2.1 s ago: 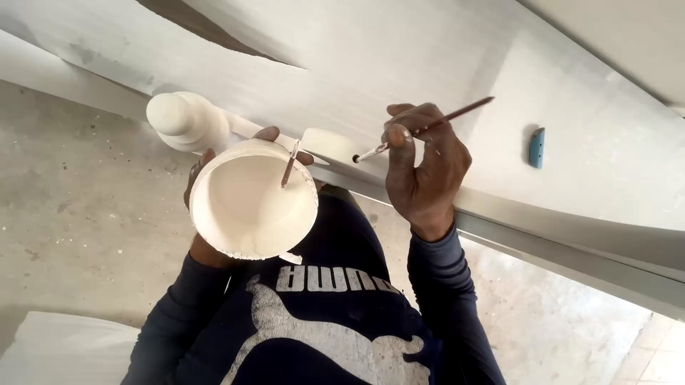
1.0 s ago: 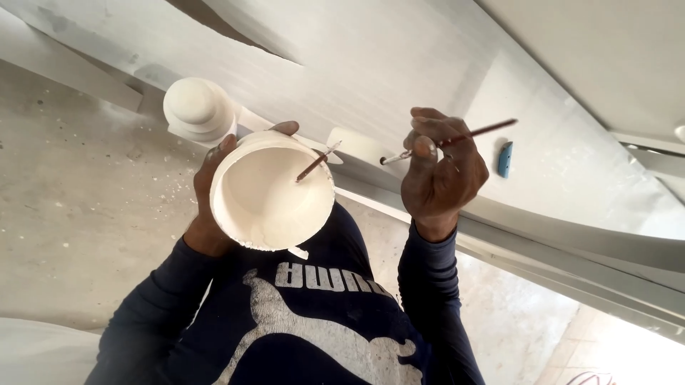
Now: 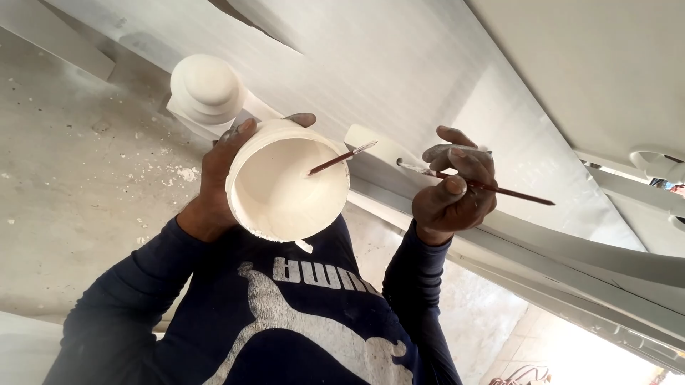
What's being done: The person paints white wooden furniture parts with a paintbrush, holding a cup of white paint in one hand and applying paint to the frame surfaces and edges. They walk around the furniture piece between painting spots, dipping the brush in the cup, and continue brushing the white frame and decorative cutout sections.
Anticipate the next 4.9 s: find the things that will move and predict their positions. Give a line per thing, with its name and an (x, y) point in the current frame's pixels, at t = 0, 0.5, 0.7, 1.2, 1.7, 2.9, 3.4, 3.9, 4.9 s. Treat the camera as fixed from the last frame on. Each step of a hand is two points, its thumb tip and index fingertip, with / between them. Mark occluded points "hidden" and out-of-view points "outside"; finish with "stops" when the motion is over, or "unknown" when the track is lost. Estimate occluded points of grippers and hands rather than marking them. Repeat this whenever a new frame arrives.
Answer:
white plastic paint cup: (288, 182) (290, 186) (291, 187) (291, 189) (289, 190) (276, 174) (280, 174) (264, 185) (256, 190)
long dark red paintbrush: (476, 184) (474, 180) (471, 174) (471, 175) (477, 180) (495, 204) (522, 306) (413, 256) (371, 261)
thin dark red paintbrush: (341, 158) (342, 161) (343, 163) (343, 165) (339, 166) (327, 145) (328, 145) (312, 158) (297, 164)
left hand: (274, 173)/(260, 124) (292, 202)/(257, 129) (294, 201)/(259, 130) (287, 197)/(262, 137) (282, 194)/(262, 141) (239, 119)/(296, 114) (261, 160)/(292, 123) (223, 131)/(288, 131) (198, 152)/(254, 132)
right hand: (461, 185)/(459, 148) (458, 179)/(455, 142) (453, 173)/(451, 139) (452, 176)/(452, 140) (462, 181)/(463, 147) (485, 205)/(483, 170) (507, 298)/(508, 258) (422, 271)/(405, 240) (357, 273)/(357, 240)

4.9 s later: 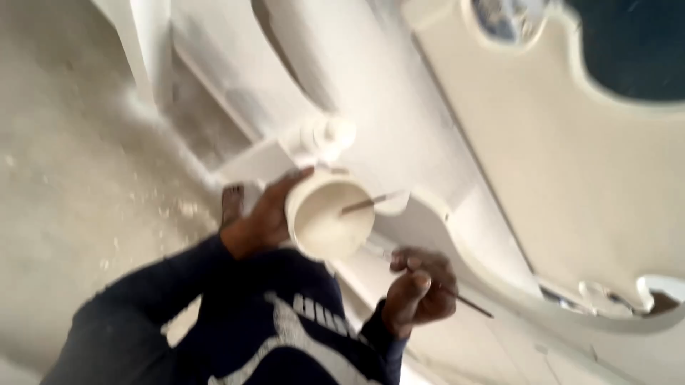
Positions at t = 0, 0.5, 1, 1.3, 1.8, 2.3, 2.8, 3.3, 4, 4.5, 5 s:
white plastic paint cup: (330, 214) (345, 263) (348, 305) (349, 311) (338, 329) (316, 355) (283, 342) (279, 327) (251, 273) (232, 252) (200, 247)
long dark red paintbrush: (428, 280) (400, 307) (418, 360) (412, 379) (381, 380) outside (334, 372) (325, 370) (291, 342) (316, 293) (316, 259)
thin dark red paintbrush: (369, 202) (388, 250) (388, 290) (384, 295) (372, 311) (346, 336) (314, 321) (314, 312) (289, 270) (263, 257) (228, 250)
left hand: (304, 172)/(339, 172) (325, 220)/(358, 222) (328, 268)/(357, 264) (326, 277)/(350, 282) (316, 292)/(334, 300) (329, 373)/(318, 299) (270, 302)/(306, 297) (275, 279)/(309, 287) (258, 225)/(288, 245) (240, 210)/(259, 227) (204, 206)/(219, 220)
right hand: (421, 284)/(413, 265) (387, 292)/(391, 292) (408, 348)/(406, 345) (416, 383)/(410, 366) (373, 380)/(378, 372) outside (337, 376)/(335, 367) (330, 373)/(329, 365) (291, 351)/(296, 342) (318, 297)/(318, 296) (318, 257)/(318, 258)

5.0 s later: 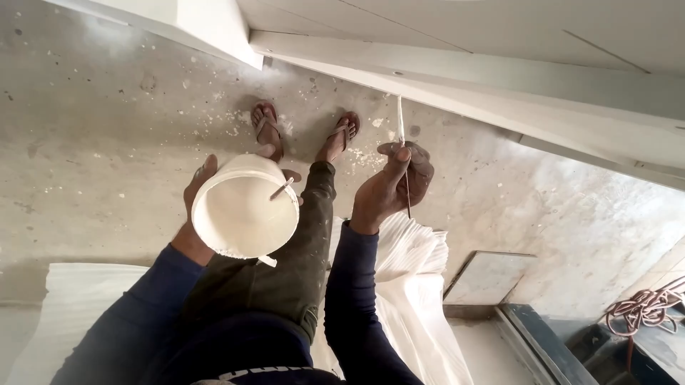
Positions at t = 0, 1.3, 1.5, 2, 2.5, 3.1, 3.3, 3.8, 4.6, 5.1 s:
white plastic paint cup: (245, 206) (240, 195) (239, 195) (236, 195) (230, 191) (226, 191) (229, 193) (228, 187) stops
long dark red paintbrush: (405, 158) (404, 142) (399, 143) (396, 145) (389, 138) (386, 130) (385, 135) (392, 135) (405, 131) (401, 135)
thin dark red paintbrush: (281, 189) (273, 176) (272, 176) (268, 175) (262, 171) (259, 171) (262, 173) (261, 167) stops
left hand: (211, 156)/(245, 159) (198, 147)/(264, 138) (197, 148)/(264, 138) (193, 147)/(266, 149) (188, 142)/(255, 135) (184, 141)/(245, 133) (172, 141)/(223, 135) (184, 142)/(249, 132) (188, 136)/(253, 128) (190, 135)/(255, 129)
right hand: (405, 155)/(407, 154) (407, 128)/(414, 131) (402, 127)/(410, 128) (404, 125)/(407, 128) (396, 118)/(403, 119) (394, 115)/(398, 118) (393, 115)/(399, 117) (397, 116)/(406, 117) (414, 119)/(416, 117) (409, 122)/(414, 120)

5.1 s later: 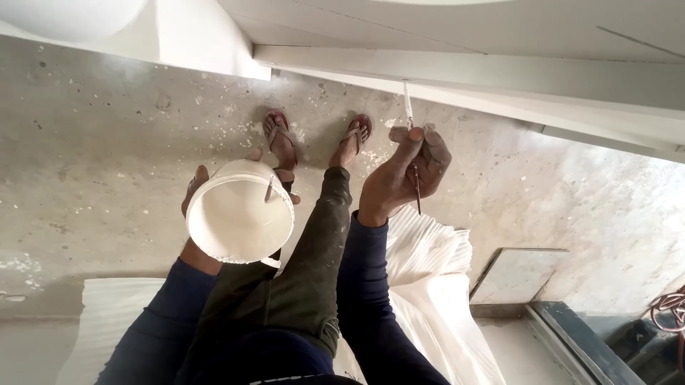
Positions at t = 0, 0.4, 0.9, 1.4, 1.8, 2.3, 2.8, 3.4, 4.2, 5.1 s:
white plastic paint cup: (241, 212) (244, 212) (241, 210) (255, 212) (283, 223) (297, 227) (285, 205) (266, 193) (251, 182) (250, 189)
long dark red paintbrush: (412, 149) (412, 153) (409, 164) (380, 180) (411, 237) (379, 300) (312, 270) (273, 231) (271, 251) (272, 243)
thin dark red paintbrush: (270, 189) (274, 191) (270, 189) (284, 197) (311, 204) (327, 216) (313, 194) (299, 184) (277, 169) (278, 179)
left hand: (200, 163)/(264, 151) (201, 166)/(264, 153) (210, 159)/(275, 150) (246, 155)/(301, 154) (266, 187)/(316, 178) (270, 192)/(309, 185) (254, 174)/(289, 165) (233, 164)/(271, 152) (213, 158)/(253, 144) (214, 163)/(255, 150)
right hand: (420, 135)/(425, 132) (421, 144)/(428, 142) (415, 160)/(416, 157) (375, 183)/(381, 175) (413, 244)/(411, 234) (386, 310)/(381, 294) (306, 268)/(312, 262) (269, 229)/(270, 225) (265, 242)/(264, 238) (270, 241)/(275, 244)

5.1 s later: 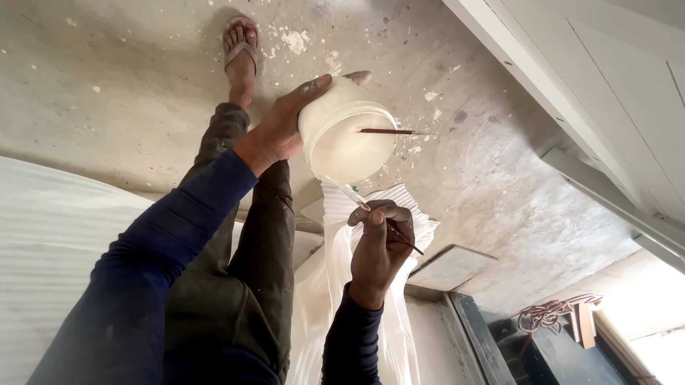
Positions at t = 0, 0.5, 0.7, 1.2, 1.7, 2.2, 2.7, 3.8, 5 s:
white plastic paint cup: (347, 130) (348, 128) (348, 129) (340, 122) (305, 99) (296, 100) stops
long dark red paintbrush: (375, 214) (373, 206) (371, 205) (400, 213) (455, 94) (449, 66) (453, 49) (445, 35) (440, 35)
thin dark red paintbrush: (393, 132) (391, 130) (391, 131) (380, 119) (349, 93) (338, 98) (336, 97) stops
left hand: (327, 78)/(362, 79) (330, 74)/(364, 77) (331, 73)/(365, 77) (323, 65)/(358, 71) (281, 34)/(317, 44) (275, 37)/(306, 48) (273, 38)/(304, 46) (275, 36)/(307, 48) (271, 39)/(294, 47)
right hand: (378, 211)/(373, 215) (366, 198)/(369, 203) (365, 198)/(368, 198) (413, 218)/(406, 212) (455, 98)/(463, 81) (444, 57)/(464, 40) (447, 39)/(469, 25) (443, 25)/(460, 7) (436, 30)/(460, 14)

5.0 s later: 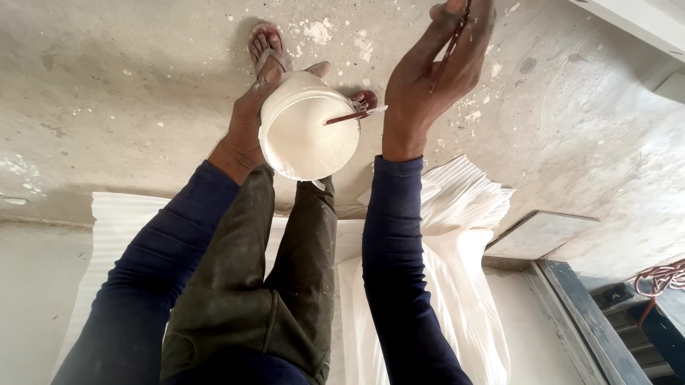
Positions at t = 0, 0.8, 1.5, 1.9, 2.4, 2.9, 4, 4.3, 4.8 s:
white plastic paint cup: (309, 126) (297, 121) (294, 119) (294, 120) (295, 121) (297, 127) (375, 193) (397, 194) (419, 196)
long dark red paintbrush: (460, 24) (448, 3) (444, 5) (452, 3) (455, 15) (450, 54) (426, 206) (453, 238) (458, 260)
thin dark red paintbrush: (354, 115) (344, 110) (341, 107) (341, 108) (341, 110) (340, 116) (408, 192) (428, 194) (452, 198)
left hand: (273, 73)/(304, 66) (261, 65)/(300, 69) (250, 63)/(300, 58) (253, 64)/(301, 61) (256, 67)/(296, 63) (258, 71)/(308, 69) (358, 148)/(373, 156) (390, 172)/(398, 158) (417, 158)/(432, 147)
right hand: (454, 19)/outside outside outside outside (449, 10)/outside (440, 59)/(458, 28) (425, 201)/(423, 194) (453, 236)/(453, 228) (456, 250)/(467, 249)

